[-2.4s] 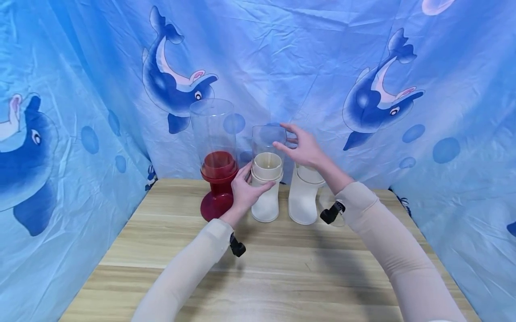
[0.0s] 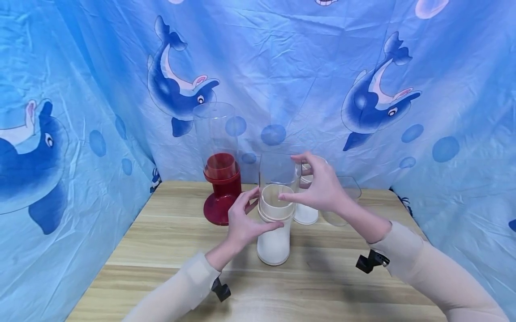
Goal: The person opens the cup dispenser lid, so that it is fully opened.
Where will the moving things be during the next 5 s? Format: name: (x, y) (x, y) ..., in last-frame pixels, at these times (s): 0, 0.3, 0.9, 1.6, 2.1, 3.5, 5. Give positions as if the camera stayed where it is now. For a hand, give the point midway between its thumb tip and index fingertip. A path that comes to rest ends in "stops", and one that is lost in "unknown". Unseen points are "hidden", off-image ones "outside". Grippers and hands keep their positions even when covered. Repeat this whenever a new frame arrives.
white cup dispenser base: (275, 225) (275, 233) (278, 237) (278, 237) (280, 237) (285, 233) (286, 224)
clear D-shaped dispenser lid: (279, 181) (279, 188) (283, 193) (284, 193) (285, 193) (290, 191) (290, 184)
left hand: (267, 206) (267, 214) (270, 221) (248, 209) (258, 216) (260, 216) (261, 221)
right hand: (281, 177) (281, 186) (286, 194) (287, 195) (292, 192) (298, 180) (306, 170)

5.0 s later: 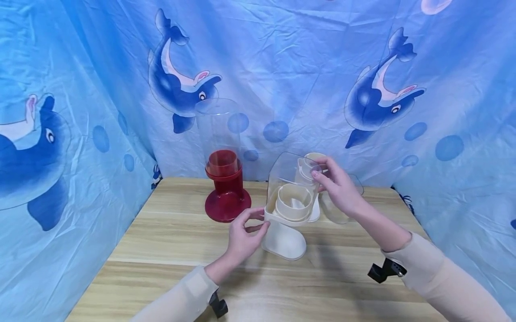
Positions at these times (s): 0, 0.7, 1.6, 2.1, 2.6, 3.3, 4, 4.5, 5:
left hand: (263, 218) (265, 217) (275, 206) (277, 209) stops
right hand: (309, 167) (306, 160) (276, 173) (278, 176) (280, 175) (281, 175) (281, 174) (301, 180) (299, 187)

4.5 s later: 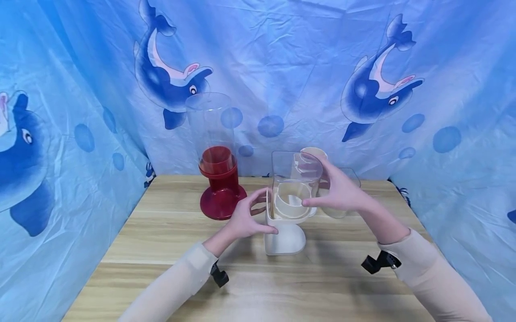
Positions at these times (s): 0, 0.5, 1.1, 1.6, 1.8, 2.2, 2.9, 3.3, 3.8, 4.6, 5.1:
clear D-shaped dispenser lid: (295, 180) (296, 181) (297, 181) (295, 180) (295, 180) (297, 179) (295, 178) (298, 179) (296, 177) (297, 175) (317, 161)
right hand: (298, 177) (295, 185) (295, 180) (293, 181) (293, 183) (293, 182) (294, 179) (298, 179) (282, 173) (275, 174) (306, 147)

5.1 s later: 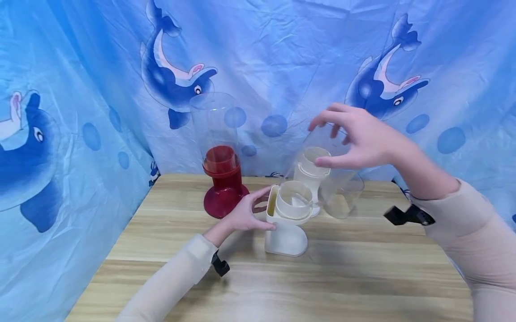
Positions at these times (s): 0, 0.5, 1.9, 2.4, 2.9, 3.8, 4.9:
white cup dispenser base: (289, 218) (287, 218) (277, 219) (275, 217) (272, 207) (273, 189) (273, 181)
clear D-shaped dispenser lid: (320, 161) (360, 174) (393, 183) (394, 184) (390, 189) (378, 192) (374, 192)
left hand: (271, 206) (267, 206) (258, 197) (258, 198) (257, 190) (257, 175) (258, 169)
right hand: (309, 147) (360, 150) (407, 156) (408, 156) (398, 158) (373, 168) (370, 170)

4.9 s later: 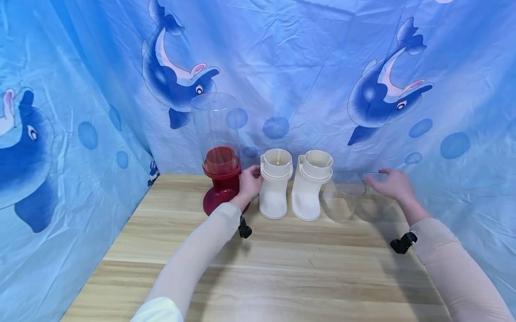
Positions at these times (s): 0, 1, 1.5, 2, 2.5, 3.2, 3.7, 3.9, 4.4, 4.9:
left hand: (259, 170) (255, 183) (220, 191) (201, 174) (203, 165) (208, 159) (210, 159) stops
right hand: (372, 173) (371, 173) (373, 174) (373, 173) (373, 174) (373, 173) (373, 171) (369, 150) (280, 106) (224, 106)

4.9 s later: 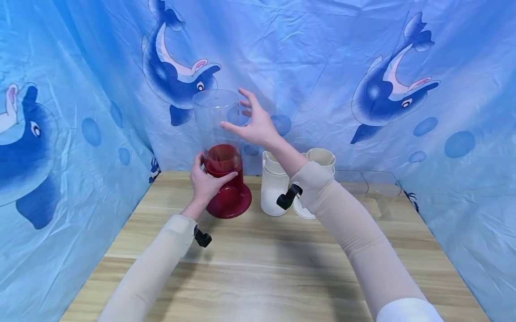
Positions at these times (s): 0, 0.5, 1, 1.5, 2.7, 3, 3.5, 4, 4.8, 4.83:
red cup dispenser with clear round lid: (223, 158) (224, 160) (233, 168) (248, 179) (292, 200) (295, 204) (296, 210) stops
left hand: (214, 159) (213, 158) (225, 168) (239, 180) (273, 204) (276, 208) (277, 213) stops
right hand: (225, 104) (224, 108) (237, 111) (256, 120) (322, 147) (324, 154) (323, 162) (323, 166) (325, 170) (324, 172)

